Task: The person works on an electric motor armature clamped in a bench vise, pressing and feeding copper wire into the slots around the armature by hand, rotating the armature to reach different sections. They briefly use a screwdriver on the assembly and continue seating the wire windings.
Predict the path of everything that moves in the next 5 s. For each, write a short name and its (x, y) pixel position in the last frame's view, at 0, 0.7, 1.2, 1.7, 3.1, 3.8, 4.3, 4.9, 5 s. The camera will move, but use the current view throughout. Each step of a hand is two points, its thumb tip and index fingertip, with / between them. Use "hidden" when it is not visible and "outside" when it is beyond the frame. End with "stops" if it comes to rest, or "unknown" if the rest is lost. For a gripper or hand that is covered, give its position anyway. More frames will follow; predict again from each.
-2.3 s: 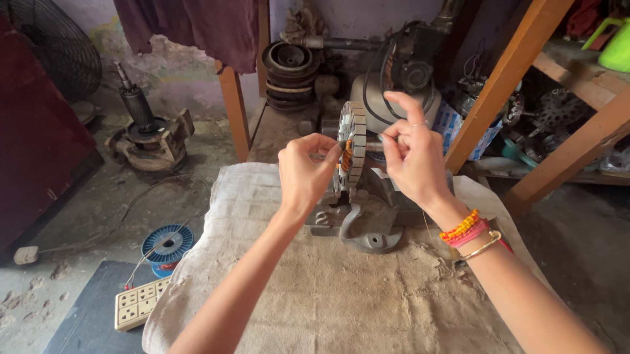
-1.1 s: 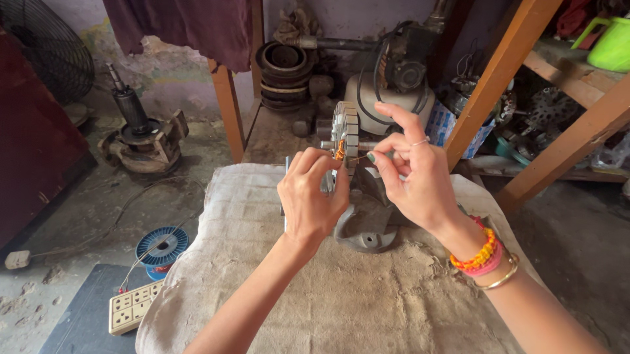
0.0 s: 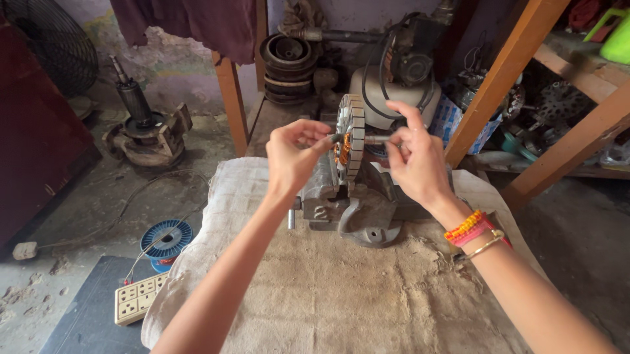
thin copper wire: (360, 143) (365, 166) (364, 156) (357, 140) (360, 144) (359, 166) (357, 150) (357, 145) (357, 153)
left hand: (330, 138)/(329, 127) (359, 153)/(354, 141) (346, 155)/(341, 158) (354, 164)/(349, 165) (328, 144)/(324, 141) (355, 157)/(349, 138) (336, 148)/(333, 148) (322, 143)/(320, 133) (329, 157)/(331, 136)
right hand: (387, 145)/(391, 106) (375, 175)/(379, 144) (381, 157)/(385, 124) (370, 133)/(371, 105) (390, 152)/(396, 120) (373, 172)/(379, 143) (378, 148)/(384, 124) (389, 151)/(395, 128) (387, 165)/(389, 143)

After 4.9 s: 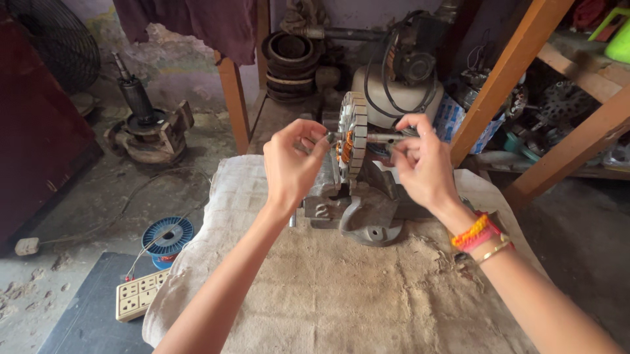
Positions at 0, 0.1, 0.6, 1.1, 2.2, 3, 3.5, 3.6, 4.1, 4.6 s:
thin copper wire: (358, 144) (359, 151) (360, 158) (361, 138) (361, 132) (362, 160) (366, 142) (366, 144) (356, 130) (359, 143)
left hand: (324, 141)/(322, 131) (330, 155)/(332, 134) (359, 150)/(351, 135) (358, 150)/(350, 156) (335, 136)/(330, 139) (361, 149)/(352, 134) (357, 160)/(353, 160) (356, 159)/(352, 159) (338, 140)/(333, 144) (327, 141)/(328, 137)
right hand: (391, 150)/(397, 126) (388, 164)/(391, 142) (367, 161)/(373, 135) (381, 133)/(389, 111) (386, 128)/(392, 109) (372, 163)/(377, 141) (387, 133)/(398, 117) (386, 136)/(397, 121) (379, 122)/(384, 104) (387, 150)/(391, 133)

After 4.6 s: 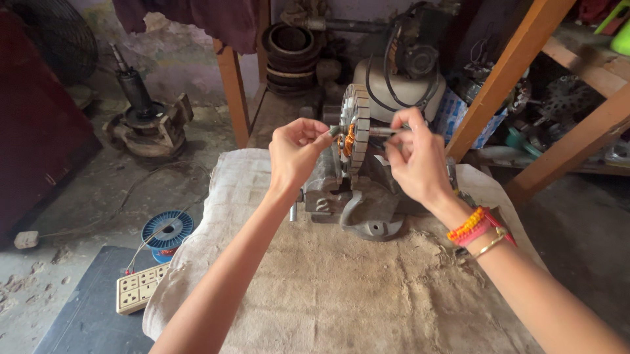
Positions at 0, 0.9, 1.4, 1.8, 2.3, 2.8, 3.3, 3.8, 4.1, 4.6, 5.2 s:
thin copper wire: (360, 138) (366, 148) (371, 139) (355, 118) (362, 152) (361, 161) (379, 150) (378, 156) (377, 137) (376, 137) (382, 140)
left hand: (328, 135)/(329, 131) (361, 149)/(357, 146) (353, 149)/(350, 146) (333, 134)/(333, 135) (327, 152)/(325, 142) (372, 139)/(353, 123) (365, 156)/(361, 154) (349, 150)/(347, 149) (349, 142)/(345, 143) (354, 139)/(351, 132) (358, 140)/(362, 133)
right hand: (388, 144)/(393, 128) (378, 148)/(388, 135) (392, 132)/(405, 115) (372, 108)/(382, 94) (392, 159)/(401, 147) (371, 161)/(383, 148) (404, 149)/(422, 135) (409, 161)/(426, 146) (411, 129)/(429, 115) (410, 134)/(427, 120) (411, 138)/(429, 124)

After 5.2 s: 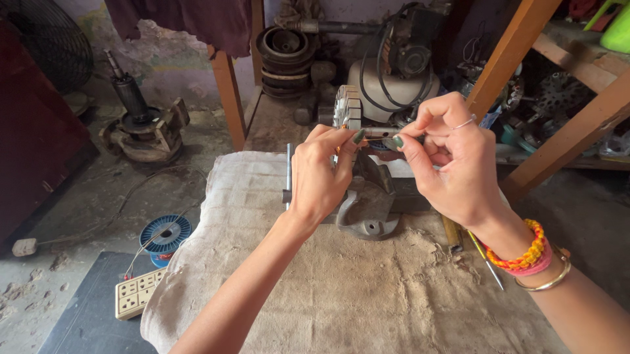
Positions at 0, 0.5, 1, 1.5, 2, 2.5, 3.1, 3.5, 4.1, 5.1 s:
thin copper wire: (376, 140) (373, 144) (370, 145) (353, 119) (374, 168) (369, 169) (373, 168) (369, 165) (370, 142) (376, 146)
left hand: (352, 140)/(357, 134) (344, 150)/(348, 141) (339, 145)/(340, 141) (321, 134)/(320, 133) (365, 174)/(361, 134) (366, 152)/(362, 143) (361, 156)/(359, 151) (345, 145)/(340, 142) (345, 137)/(341, 144) (345, 138)/(340, 134)
right hand: (405, 137)/(421, 123) (409, 142)/(425, 129) (411, 149)/(426, 135) (384, 108)/(390, 98) (400, 180)/(402, 169) (379, 184)/(393, 168) (389, 182)/(405, 168) (393, 178)/(408, 163) (401, 144)/(419, 133) (406, 147)/(420, 137)

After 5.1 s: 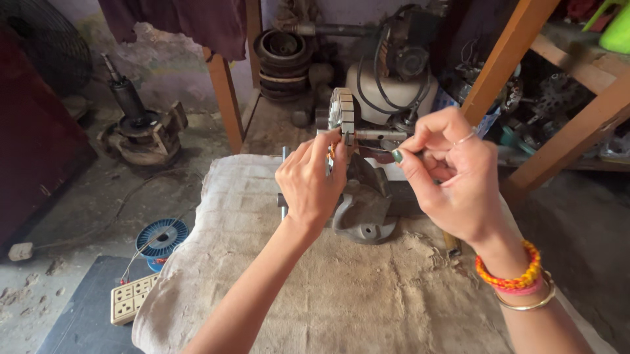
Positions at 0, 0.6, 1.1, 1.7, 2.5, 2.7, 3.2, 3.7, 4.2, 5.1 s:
thin copper wire: (372, 148) (385, 139) (356, 140) (350, 151) (357, 130) (373, 114) (354, 118) (362, 122) (356, 122) (372, 157)
left hand: (342, 140)/(336, 136) (341, 140)/(336, 131) (331, 146)/(331, 141) (341, 159)/(338, 157) (316, 138)/(319, 139) (323, 127)/(323, 122) (330, 132)/(328, 124) (325, 144)/(329, 133) (327, 142)/(325, 130) (332, 182)/(330, 155)
right hand: (402, 149)/(416, 140) (436, 130)/(454, 123) (377, 157)/(372, 130) (361, 150)/(355, 142) (398, 119)/(397, 114) (419, 107)/(420, 103) (418, 107)/(413, 101) (431, 104)/(427, 102) (414, 117)/(414, 112) (410, 170)/(405, 173)

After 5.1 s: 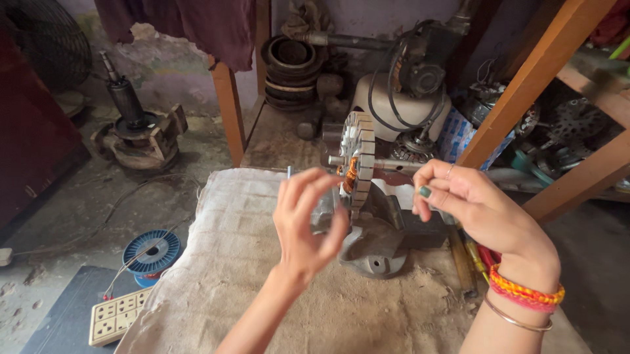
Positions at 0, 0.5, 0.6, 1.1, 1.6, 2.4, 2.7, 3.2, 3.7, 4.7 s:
thin copper wire: (382, 179) (372, 183) (366, 178) (378, 163) (371, 150) (379, 153) (369, 145) (357, 143) (371, 159) (375, 189)
left hand: (338, 204)/(337, 176) (362, 193)/(365, 182) (357, 192)/(357, 183) (359, 176)/(362, 166) (351, 164)/(353, 161) (355, 160)/(363, 156) (347, 152)/(353, 153) (334, 149)/(341, 150) (331, 149)/(330, 134) (370, 173)/(362, 175)
right hand: (422, 196)/(417, 198) (396, 188)/(392, 191) (397, 166)/(391, 169) (394, 140)/(392, 138) (389, 136)/(387, 135) (402, 138)/(398, 139) (389, 136)/(387, 138) (381, 140)/(378, 139) (404, 173)/(399, 170) (382, 201)/(381, 197)

